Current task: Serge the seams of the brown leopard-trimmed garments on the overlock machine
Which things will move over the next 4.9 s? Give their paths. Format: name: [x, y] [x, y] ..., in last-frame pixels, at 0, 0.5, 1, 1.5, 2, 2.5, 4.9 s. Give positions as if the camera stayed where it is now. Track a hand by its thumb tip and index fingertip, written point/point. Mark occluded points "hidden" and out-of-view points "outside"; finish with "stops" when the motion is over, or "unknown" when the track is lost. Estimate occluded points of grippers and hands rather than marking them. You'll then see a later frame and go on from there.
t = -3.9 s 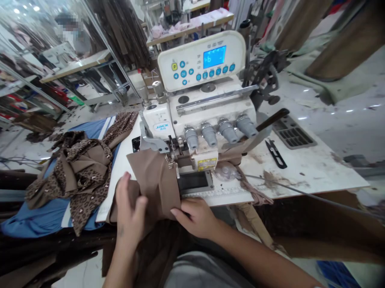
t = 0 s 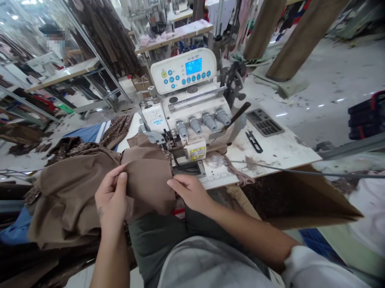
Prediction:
brown leopard-trimmed garment: [96, 192] [97, 190] [99, 185] [94, 185] [94, 186] [84, 192] outside
left hand: [126, 172]/[124, 164] [166, 179]/[173, 164] [158, 168]/[161, 158] [145, 142]/[147, 137] [163, 162]/[161, 149] [142, 150]/[142, 139] unknown
right hand: [168, 180]/[178, 193] [173, 183]/[184, 194] [171, 189]/[185, 197] [169, 180]/[181, 192] [170, 171]/[166, 179] [168, 183]/[168, 191] [180, 180]/[190, 188]

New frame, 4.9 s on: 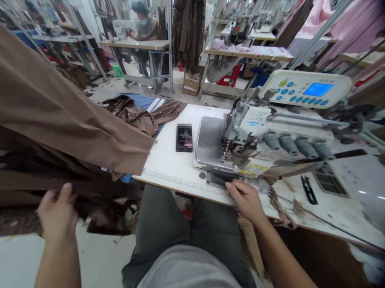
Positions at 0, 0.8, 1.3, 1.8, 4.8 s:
brown leopard-trimmed garment: hidden outside outside [38, 216] [152, 153]

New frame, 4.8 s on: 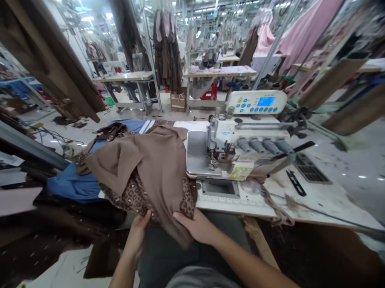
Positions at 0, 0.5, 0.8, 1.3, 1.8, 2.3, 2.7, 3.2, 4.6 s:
brown leopard-trimmed garment: [147, 172] [148, 210] [137, 185] [167, 173] [176, 176] [185, 176] [183, 180] [174, 179] [175, 173]
left hand: [140, 209]/[139, 209] [120, 229]/[115, 220] [74, 164]/[67, 159] [192, 182]/[202, 174] [202, 159]/[199, 157] [200, 157]/[194, 159] [197, 157]/[196, 159] unknown
right hand: [176, 209]/[172, 201] [182, 232]/[176, 220] [206, 192]/[199, 182] [214, 210]/[206, 214] [213, 212]/[208, 216] [222, 216]/[214, 216] [221, 209]/[218, 203] [209, 209]/[204, 211] [212, 219]/[217, 233]

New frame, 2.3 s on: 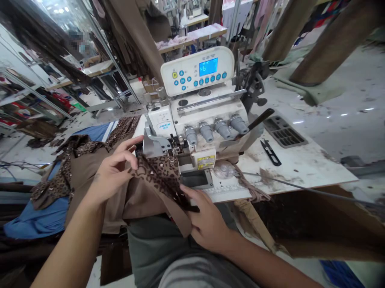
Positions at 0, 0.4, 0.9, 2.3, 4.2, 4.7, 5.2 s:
brown leopard-trimmed garment: [129, 192] [128, 199] [125, 196] [120, 191] [119, 179] [123, 189] [120, 184]
right hand: [186, 220]/[179, 222] [183, 213]/[179, 207] [170, 217]/[169, 218] [179, 223]/[189, 235] [177, 196]/[182, 208] [176, 215]/[190, 226] [174, 223]/[189, 237]

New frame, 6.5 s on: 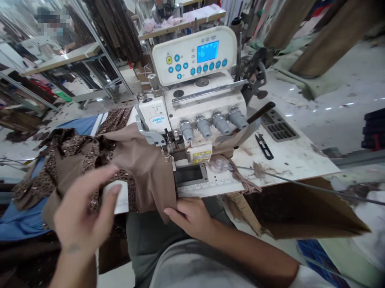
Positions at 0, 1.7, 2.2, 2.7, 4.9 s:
brown leopard-trimmed garment: [117, 168] [110, 201] [106, 167] [92, 170] [155, 193]
left hand: [128, 192]/[125, 183] [73, 207]/[109, 180] [158, 175]/[158, 159] [145, 137]/[147, 130] [136, 181]/[137, 164]
right hand: [166, 211]/[178, 220] [181, 254]/[169, 257] [175, 190]/[164, 190] [172, 184]/[163, 182] [160, 189]/[169, 187]

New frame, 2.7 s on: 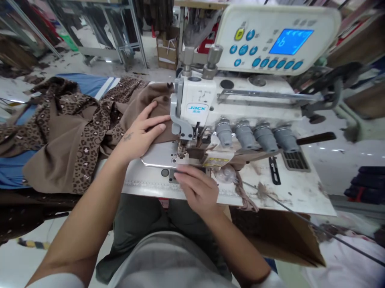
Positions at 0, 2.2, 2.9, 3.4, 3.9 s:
brown leopard-trimmed garment: [93, 140] [158, 186] [144, 217] [143, 214] [149, 213]
left hand: [162, 120]/[165, 114] [140, 167]/[147, 149] [152, 157]/[150, 154] [164, 165]/[160, 165] [160, 157]/[160, 157]
right hand: [180, 182]/[172, 178] [167, 185]/[174, 183] [158, 193]/[161, 187] [167, 200]/[168, 207] [161, 197]/[170, 205]

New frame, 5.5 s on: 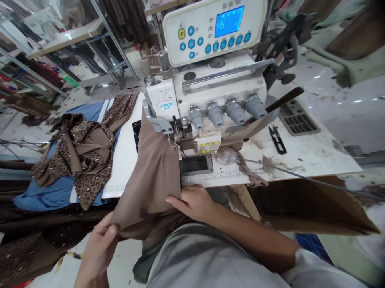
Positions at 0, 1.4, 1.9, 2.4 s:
brown leopard-trimmed garment: [150, 188] [146, 199] [134, 205] [139, 181]
right hand: [169, 200]/[181, 206] [176, 213]/[191, 218] [175, 198]/[184, 207] [173, 157]/[178, 172]

